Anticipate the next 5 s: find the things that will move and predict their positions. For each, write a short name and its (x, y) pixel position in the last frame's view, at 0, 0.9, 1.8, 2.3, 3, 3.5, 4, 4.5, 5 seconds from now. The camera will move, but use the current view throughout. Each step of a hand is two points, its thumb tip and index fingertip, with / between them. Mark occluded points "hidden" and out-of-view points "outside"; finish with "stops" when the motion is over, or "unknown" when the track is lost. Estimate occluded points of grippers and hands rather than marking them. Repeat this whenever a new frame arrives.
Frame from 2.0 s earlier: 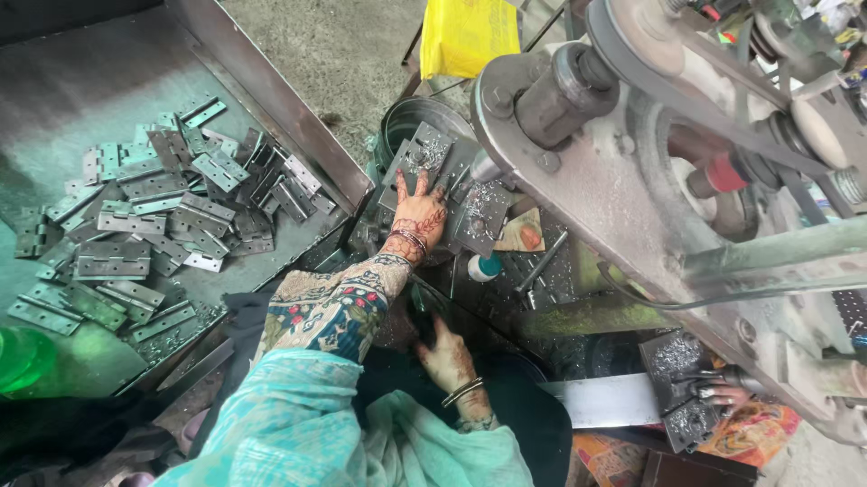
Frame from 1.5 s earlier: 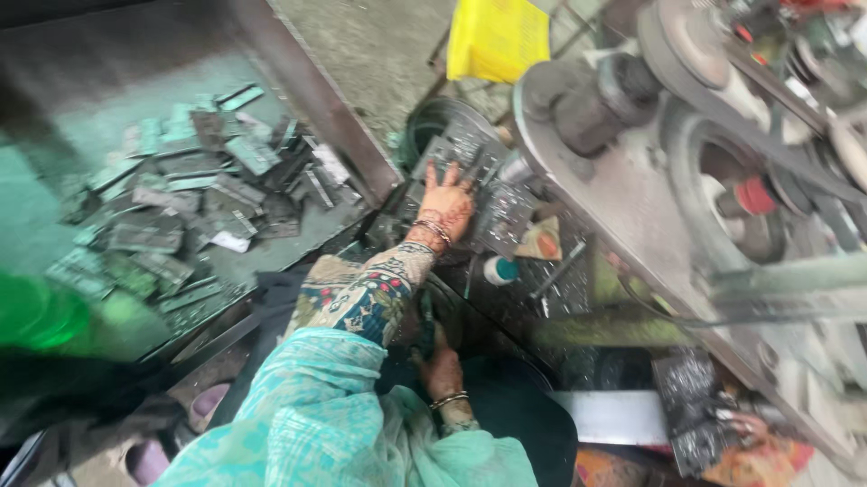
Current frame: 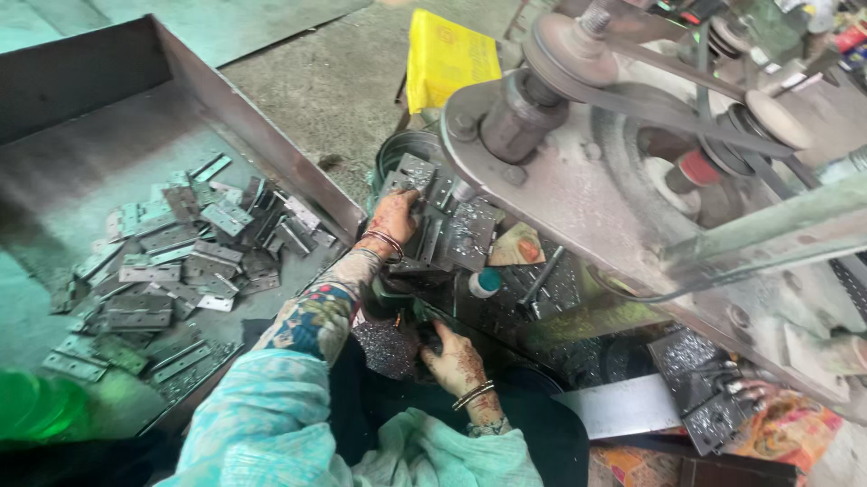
dark machine lever handle: (428, 334) (412, 356) (422, 343) (417, 359) (418, 349) (421, 337) (423, 332) (414, 350) (406, 366)
steel hinge: (419, 212) (431, 204) (433, 202) (434, 204) (434, 196) (412, 248) (427, 251) (425, 233) (429, 215)
left hand: (413, 215)/(421, 187) (424, 233)/(426, 226) (428, 229)/(431, 222) (432, 228)/(437, 215) (431, 222)/(437, 207) (401, 268)/(410, 254) (426, 257)/(432, 242) (430, 251)/(429, 232) (423, 233)/(433, 217)
right hand: (422, 351)/(433, 318) (400, 382)/(419, 345) (417, 365)/(432, 334) (410, 373)/(430, 338) (411, 369)/(429, 332) (412, 354)/(429, 322) (457, 275)/(472, 256) (428, 298)/(434, 280) (394, 386)/(416, 341)

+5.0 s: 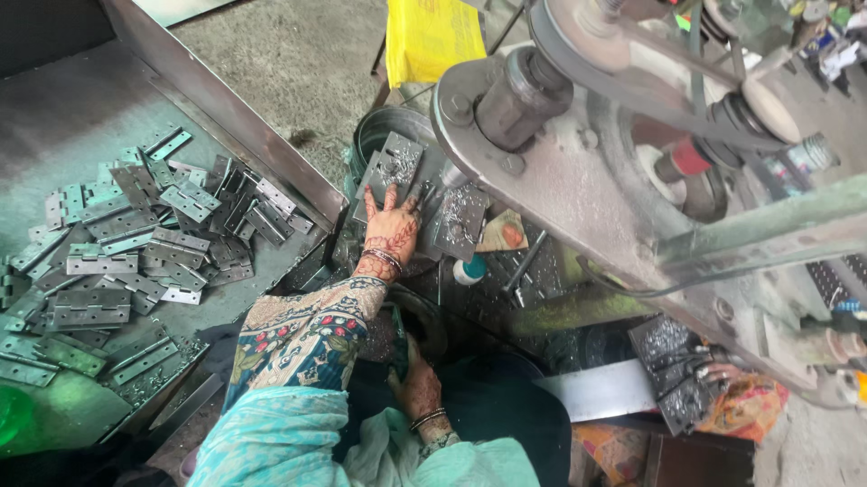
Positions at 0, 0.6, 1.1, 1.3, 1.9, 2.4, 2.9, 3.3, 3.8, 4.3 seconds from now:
dark machine lever handle: (400, 354) (402, 356) (414, 341) (417, 335) (416, 341) (407, 344) (439, 310) (435, 312) (430, 314) (418, 317)
steel hinge: (423, 203) (431, 192) (434, 191) (437, 190) (437, 192) (435, 175) hidden hidden hidden hidden
steel hinge: (142, 360) (142, 360) (142, 360) (142, 360) (142, 360) (142, 360) (169, 350) (179, 329) (174, 318) (389, 209)
left hand: (413, 218)/(423, 201) (422, 212)/(424, 201) (430, 218)/(438, 200) (432, 222)/(430, 216) (429, 220)/(428, 215) (430, 210)/(434, 196) (235, 307)/(238, 285) (188, 325)/(196, 302) (183, 321)/(171, 279) (365, 204)/(358, 162)
right hand: (388, 374)/(409, 329) (392, 375)/(410, 336) (408, 354)/(424, 315) (410, 353)/(426, 317) (410, 356)/(425, 320) (401, 365)/(417, 329) (431, 322)/(443, 290) (428, 323)/(439, 292) (420, 328)/(432, 295) (413, 334)/(425, 302)

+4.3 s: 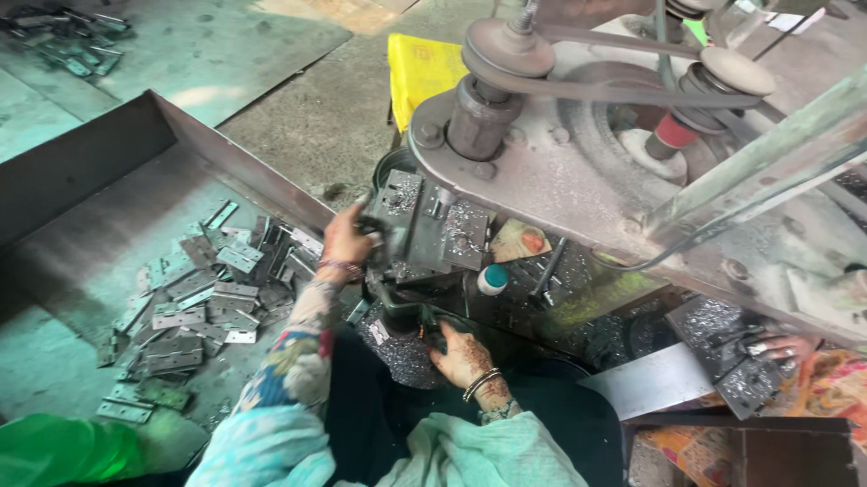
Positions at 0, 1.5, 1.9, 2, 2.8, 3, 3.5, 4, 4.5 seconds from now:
dark machine lever handle: (433, 334) (434, 346) (429, 370) (435, 347) (433, 354) (427, 377) (437, 343) (442, 327) (440, 335)
steel hinge: (383, 233) (418, 218) (418, 219) (420, 213) (422, 208) (425, 210) (418, 247) (403, 258) (409, 242)
left hand: (375, 237)/(365, 200) (420, 245)/(424, 239) (420, 244)/(428, 229) (421, 239)/(429, 227) (428, 230)/(432, 218) (427, 232)/(430, 223) (419, 267)/(420, 260) (417, 273)/(422, 257) (410, 253)/(413, 223)
right hand: (431, 352)/(441, 320) (430, 369)/(443, 332) (423, 387)/(437, 347) (433, 372)/(444, 337) (427, 375)/(440, 338) (415, 388)/(430, 351) (431, 360)/(442, 326) (436, 334)/(450, 309) (447, 268)/(448, 251)

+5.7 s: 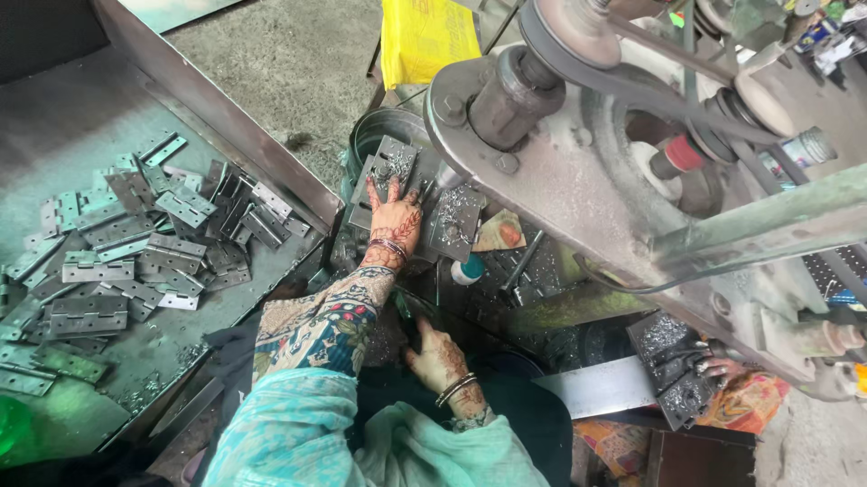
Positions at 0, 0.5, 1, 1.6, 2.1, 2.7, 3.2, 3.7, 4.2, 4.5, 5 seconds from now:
dark machine lever handle: (410, 331) (408, 342) (414, 334) (424, 327) (434, 323) (429, 318) (415, 322) (407, 324) (405, 340) (403, 355) (402, 351)
steel hinge: (425, 195) (424, 198) (431, 190) (421, 174) hidden hidden hidden hidden hidden hidden hidden
steel hinge: (175, 249) (175, 249) (175, 249) (175, 249) (199, 247) (193, 267) (409, 215) (419, 229) (422, 206) (420, 197) (427, 189)
left hand: (413, 214)/(418, 207) (415, 218)/(417, 207) (422, 215)/(422, 206) (412, 200)/(417, 180) (230, 244)/(229, 229) (219, 286)/(193, 241) (399, 221)/(389, 183) (402, 243)/(407, 227) (406, 219)/(417, 205) (408, 219)/(413, 213) (416, 214)/(420, 204)
right hand: (408, 353)/(420, 316) (401, 361)/(419, 320) (408, 353)/(422, 316) (418, 339)/(428, 308) (425, 334)/(437, 301) (421, 334)/(430, 300) (408, 340)/(421, 304) (400, 337)/(414, 303) (398, 360)/(412, 320) (396, 369)/(416, 327) (391, 373)/(408, 334)

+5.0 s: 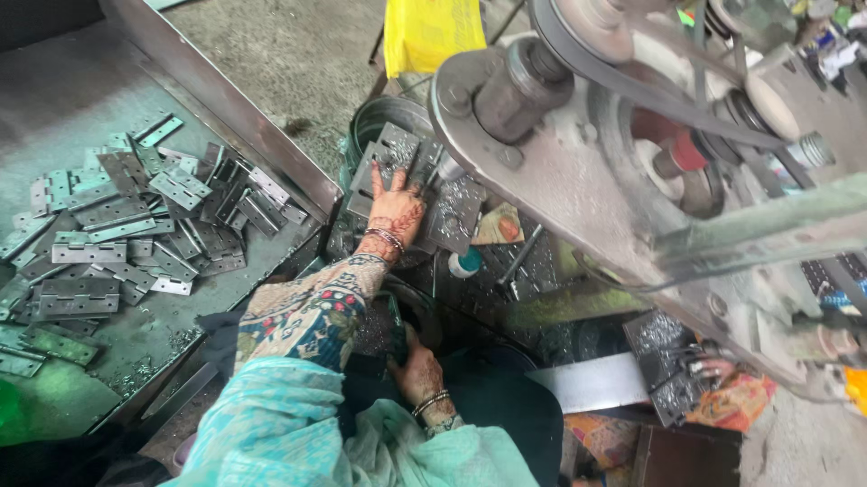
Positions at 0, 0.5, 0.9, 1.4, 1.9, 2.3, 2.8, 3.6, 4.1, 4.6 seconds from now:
dark machine lever handle: (398, 345) (396, 348) (411, 329) (408, 334) (405, 341) (395, 361) (404, 326) (410, 318) (410, 318) (394, 347)
steel hinge: (428, 183) (420, 187) (426, 188) (427, 188) (425, 188) (428, 187) (413, 218) (433, 245) (409, 225) (420, 195)
left hand: (415, 208)/(421, 198) (409, 216)/(408, 210) (414, 212)/(415, 206) (421, 215)/(422, 202) (416, 217)/(417, 207) (420, 212)/(424, 201) (401, 241)/(398, 237) (411, 243)/(420, 225) (402, 240)/(406, 212) (404, 214)/(411, 208)
right hand: (387, 367)/(405, 328) (388, 355)/(407, 315) (405, 348)/(418, 315) (403, 353)/(419, 313) (400, 356)/(416, 317) (386, 370)/(407, 331) (398, 342)/(414, 306) (440, 267)/(458, 240) (410, 268)/(416, 250) (385, 360)/(405, 315)

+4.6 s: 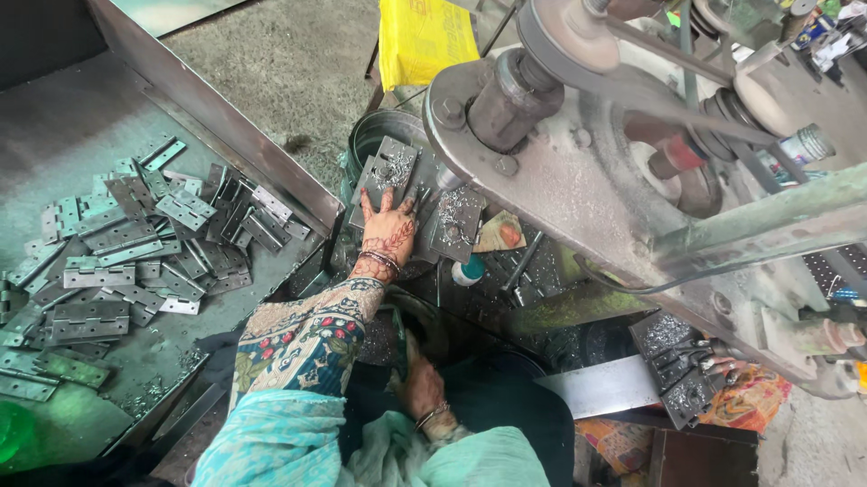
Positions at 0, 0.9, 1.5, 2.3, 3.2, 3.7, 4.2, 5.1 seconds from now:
dark machine lever handle: (400, 357) (410, 346) (411, 345) (415, 347) (430, 329) (425, 328) (420, 334) (405, 340)
steel hinge: (420, 206) (422, 202) (429, 195) (441, 177) hidden hidden hidden hidden
steel hinge: (89, 321) (89, 321) (89, 321) (89, 321) (81, 321) (135, 304) (243, 271) (403, 220)
left hand: (406, 224)/(411, 218) (410, 223)/(412, 211) (420, 224)/(420, 224) (435, 199)/(442, 183) (145, 295)/(131, 271) unknown
right hand: (391, 370)/(410, 324) (401, 360)/(419, 321) (407, 363)/(421, 322) (408, 362)/(426, 326) (426, 340)/(438, 306) (420, 337)/(429, 305) (417, 343)/(426, 308) (398, 356)/(416, 319)

